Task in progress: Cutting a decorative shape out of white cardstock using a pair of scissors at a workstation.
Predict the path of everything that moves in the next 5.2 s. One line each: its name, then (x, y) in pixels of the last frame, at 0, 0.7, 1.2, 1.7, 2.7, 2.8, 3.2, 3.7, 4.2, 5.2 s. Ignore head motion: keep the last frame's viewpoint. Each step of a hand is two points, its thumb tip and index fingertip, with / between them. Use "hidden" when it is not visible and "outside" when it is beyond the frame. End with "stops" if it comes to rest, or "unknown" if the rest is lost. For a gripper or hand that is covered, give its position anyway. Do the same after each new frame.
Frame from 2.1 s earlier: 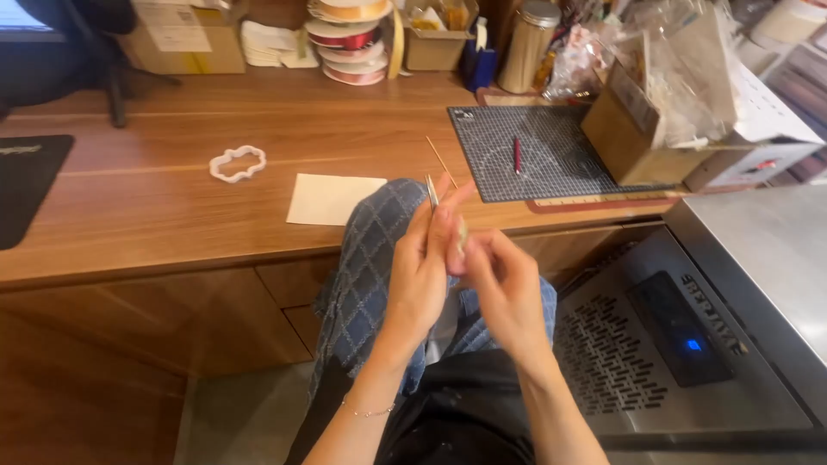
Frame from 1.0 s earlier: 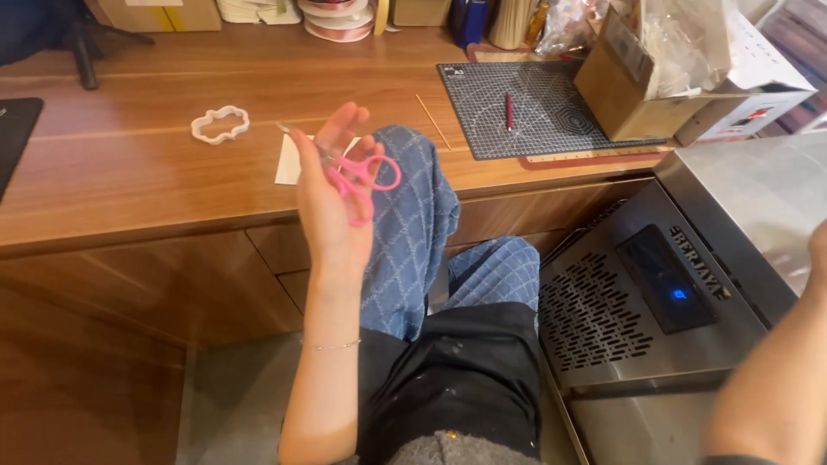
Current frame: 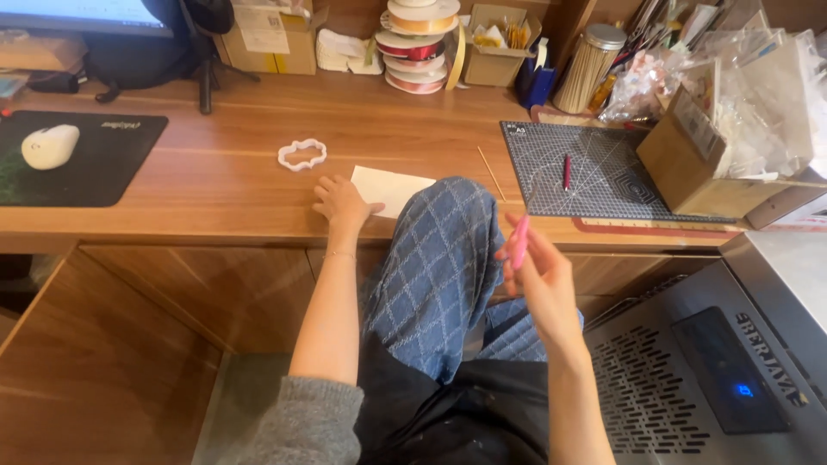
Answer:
white cardstock sheet: (392, 192) (428, 109) (442, 123) (454, 122) (439, 122) (432, 125) (432, 135) (452, 148) (453, 147) (467, 139)
pink-handled scissors: (522, 232) (531, 225) (522, 258) (513, 255) (493, 233) (514, 230) (517, 274) (526, 264) (527, 264) (539, 256)
left hand: (384, 210)/(338, 182) (447, 187)/(399, 152) (437, 205)/(407, 171) (492, 214)/(436, 176) (449, 189)/(414, 158) (439, 189)/(411, 165) (430, 217)/(421, 200) (445, 223)/(439, 220) (443, 222)/(437, 216) (455, 215)/(448, 207)
right hand: (517, 242)/(510, 218) (535, 230)/(478, 218) (522, 264)/(459, 259) (482, 251)/(497, 245) (488, 251)/(506, 228) (508, 231)/(516, 215) (517, 306)/(467, 270) (531, 307)/(479, 267) (531, 312)/(482, 269) (537, 292)/(494, 257)

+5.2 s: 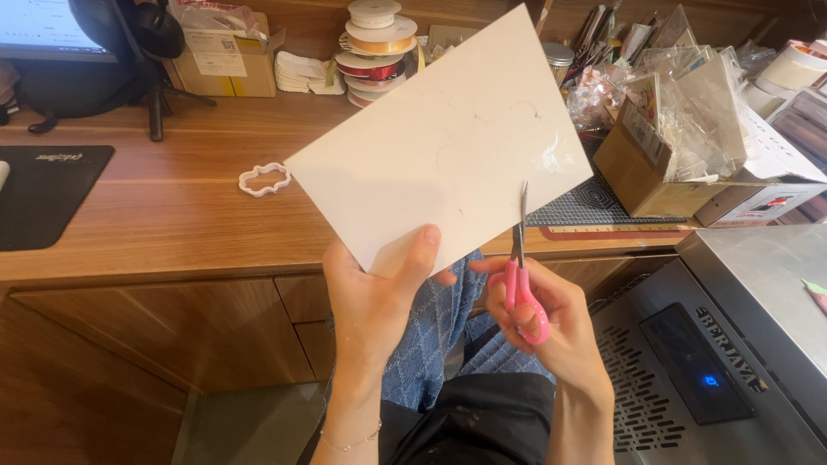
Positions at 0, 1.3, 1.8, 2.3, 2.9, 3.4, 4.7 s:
white cardstock sheet: (442, 152) (428, 238) (430, 243) (440, 253) (471, 267) (508, 269) (487, 264)
pink-handled scissors: (519, 265) (522, 308) (522, 299) (531, 308) (561, 338) (559, 209) (538, 208)
left hand: (434, 230)/(426, 222) (447, 213)/(453, 191) (444, 214)/(448, 189) (448, 219)/(449, 197) (467, 240)/(458, 206) (488, 248)/(473, 207) (470, 245)/(455, 211)
right hand: (522, 302)/(475, 269) (536, 341)/(505, 352) (534, 336)/(513, 347) (537, 333)/(528, 339) (565, 343)/(521, 337) (525, 401)/(523, 358) (487, 321)/(478, 288)

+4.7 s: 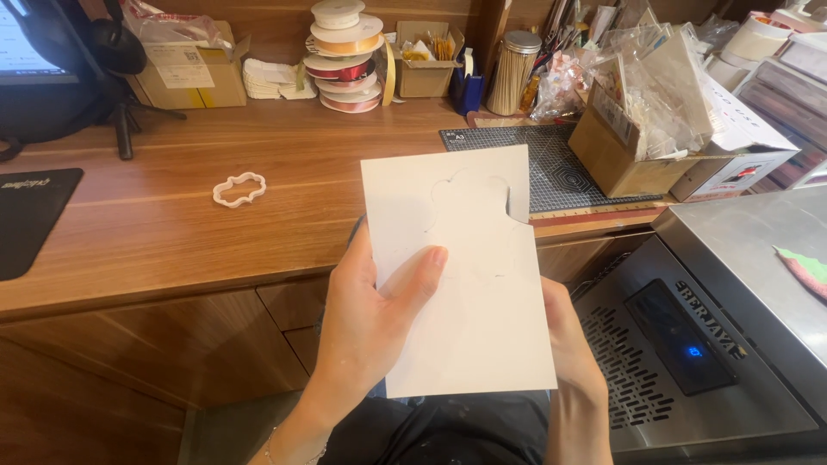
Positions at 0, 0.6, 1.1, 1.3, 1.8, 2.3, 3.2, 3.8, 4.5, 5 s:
white cardstock sheet: (456, 269) (387, 249) (386, 262) (388, 262) (398, 241) (406, 255) (414, 279) (448, 285) (486, 294) (481, 295)
pink-handled scissors: (508, 207) (497, 268) (503, 273) (503, 265) (512, 249) (533, 278) (510, 330) (542, 337) (523, 203) (519, 206)
left hand: (436, 253)/(422, 218) (365, 248)/(350, 212) (375, 245)/(358, 245) (376, 244)/(361, 242) (387, 232)/(373, 212) (383, 216)/(381, 197) (393, 242)/(392, 212) (425, 245)/(425, 207) (462, 260)/(437, 236) (461, 268)/(435, 237)
right hand: (465, 323)/(456, 290) (469, 291)/(458, 267) (465, 286)/(464, 274) (472, 283)/(480, 250) (507, 271)/(489, 234) (514, 312)/(486, 296) (511, 357)/(497, 359) (510, 321)/(483, 320) (488, 314)/(471, 310) (491, 317)/(477, 309)

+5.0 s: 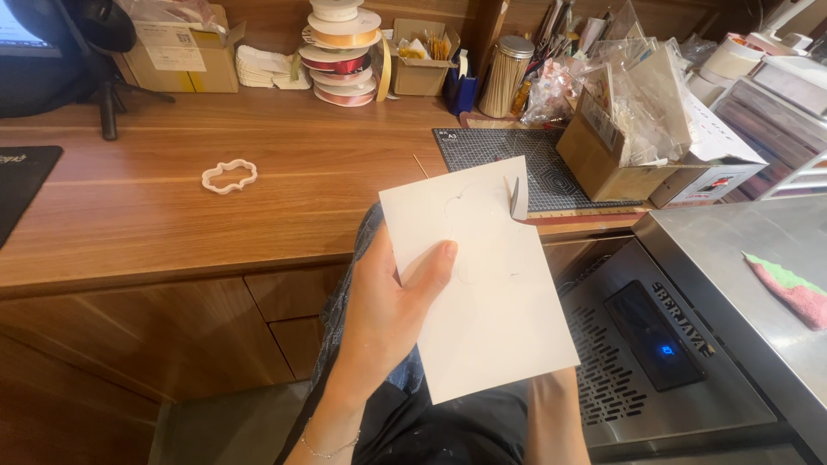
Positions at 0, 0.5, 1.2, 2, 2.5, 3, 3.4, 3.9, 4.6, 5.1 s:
white cardstock sheet: (477, 279) (463, 286) (453, 293) (456, 301) (441, 319) (435, 321) (426, 324) (416, 329) (457, 330) (467, 343)
pink-handled scissors: (514, 198) (510, 211) (531, 300) (544, 282) (552, 300) (566, 307) (574, 318) (582, 328) (585, 313) (582, 319)
left hand: (459, 251)/(434, 222) (447, 252)/(430, 233) (436, 253)/(426, 242) (447, 260)/(433, 248) (440, 269)/(435, 254) (443, 270)/(445, 250) (441, 278)/(439, 265) (437, 283)/(428, 274) (474, 294)/(483, 264) (474, 294)/(458, 284)
right hand: (483, 303)/(469, 297) (484, 303)/(473, 294) (535, 318)/(485, 291) (544, 311)/(555, 323) (561, 336)/(583, 339) (586, 342)/(554, 345) (598, 357)/(535, 341) (602, 354)/(621, 377) (628, 361)/(586, 361) (625, 374)/(561, 338)

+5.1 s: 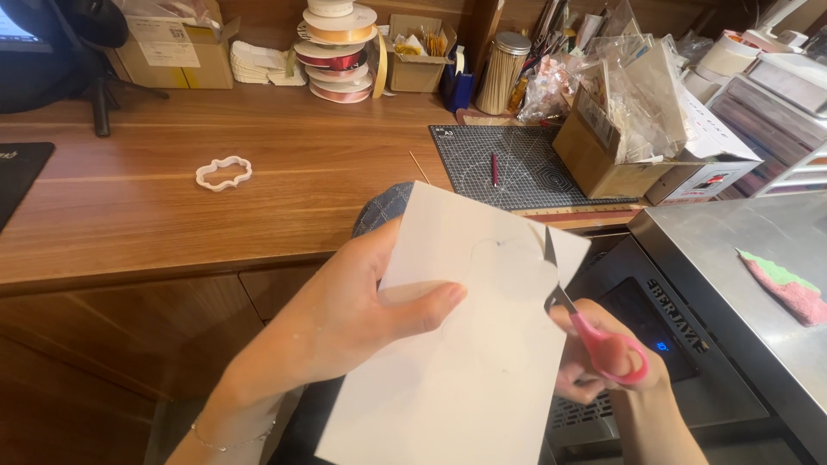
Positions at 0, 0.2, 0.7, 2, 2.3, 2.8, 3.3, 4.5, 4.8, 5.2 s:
white cardstock sheet: (455, 338) (448, 335) (412, 331) (439, 293) (434, 295) (418, 301) (395, 303) (373, 328) (362, 335) (360, 340)
pink-handled scissors: (574, 314) (574, 314) (543, 307) (531, 264) (532, 262) (540, 267) (549, 272) (559, 298) (569, 305) (574, 311)
left hand: (461, 289)/(446, 278) (459, 288)/(460, 269) (433, 277)/(430, 272) (441, 240)/(424, 232) (438, 238)/(427, 231) (430, 248)/(438, 230) (419, 248)/(425, 232) (414, 279)/(425, 261) (411, 288)/(426, 271) (410, 294)/(422, 282)
right hand: (616, 369)/(552, 333) (568, 337)/(559, 379) (562, 341)/(541, 367) (555, 292)/(554, 315) (567, 297)/(553, 312) (569, 300)/(510, 296) (584, 306)/(510, 313) (576, 333)/(624, 336) (594, 337)/(524, 334) (589, 351)/(535, 336)

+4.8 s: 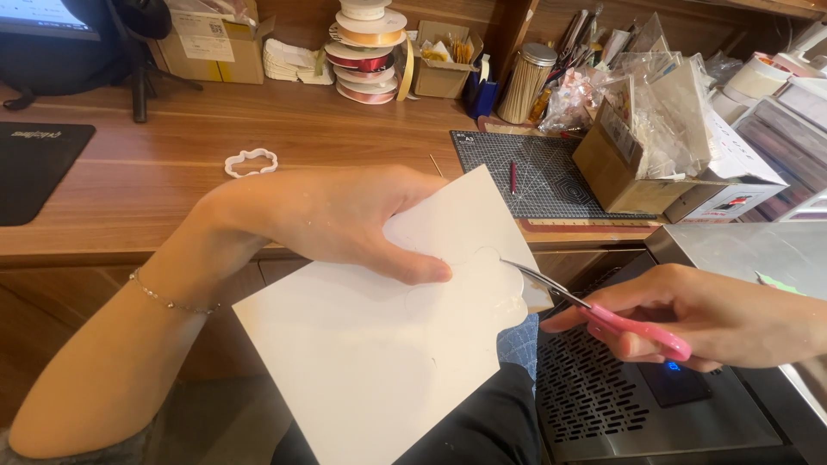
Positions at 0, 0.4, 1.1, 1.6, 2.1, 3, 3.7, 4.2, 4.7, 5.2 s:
white cardstock sheet: (395, 318) (393, 322) (388, 331) (385, 330) (387, 328) (391, 185) (417, 214) (427, 228) (419, 226) (418, 223)
pink-handled scissors: (589, 307) (592, 315) (596, 324) (586, 324) (587, 325) (501, 280) (497, 270) (509, 277) (503, 271) (511, 269)
left hand: (445, 276)/(456, 264) (443, 282)/(453, 274) (441, 287)/(459, 276) (438, 284)/(456, 275) (439, 285)/(452, 272) (390, 200)/(390, 179) (423, 252)/(416, 229) (447, 270)/(464, 325) (455, 267)/(477, 329) (444, 265)/(469, 326)
right hand: (613, 337)/(542, 334) (606, 354)/(552, 338) (606, 358)/(559, 345) (598, 362)/(540, 349) (614, 361)/(540, 355) (499, 307)/(455, 281) (501, 278)/(441, 295) (508, 310)/(504, 317) (500, 293)/(502, 319) (524, 298)/(502, 320)

